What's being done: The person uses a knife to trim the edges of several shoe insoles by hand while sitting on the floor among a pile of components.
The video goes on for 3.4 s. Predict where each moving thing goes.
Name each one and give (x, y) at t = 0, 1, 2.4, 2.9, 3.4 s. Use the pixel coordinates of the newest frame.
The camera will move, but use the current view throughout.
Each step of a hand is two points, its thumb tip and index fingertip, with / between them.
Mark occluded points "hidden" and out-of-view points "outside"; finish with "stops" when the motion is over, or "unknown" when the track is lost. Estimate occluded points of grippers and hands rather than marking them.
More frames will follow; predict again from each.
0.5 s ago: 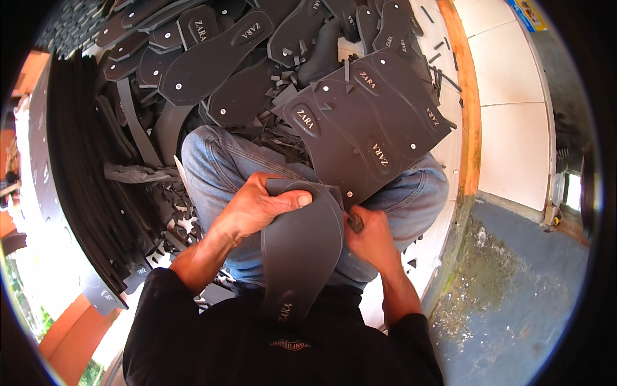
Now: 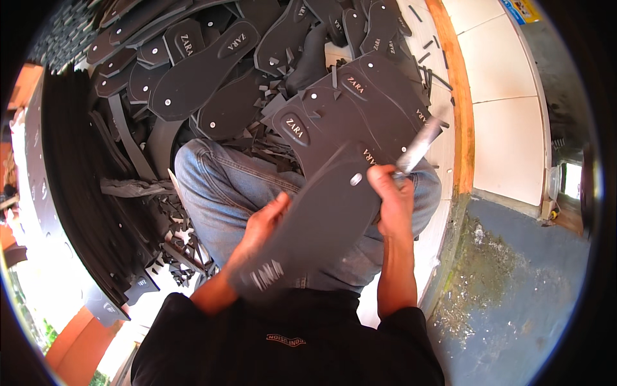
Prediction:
black ZARA insole: (312, 222) (272, 193) outside stops
trimming knife: (411, 157) (343, 235) (403, 243) (360, 241) (350, 270)
black sheet of uncut ZARA insoles: (355, 118) (355, 118) (366, 106) (340, 147) (345, 194)
left hand: (283, 202)/(309, 212) (292, 224)/(290, 211) (306, 179)/(313, 177) (299, 195)/(302, 195) (306, 227)/(308, 226)
right hand: (376, 165)/(373, 173) (339, 239)/(346, 243) (379, 239)/(375, 252) (347, 257)/(352, 259) (345, 285)/(342, 279)

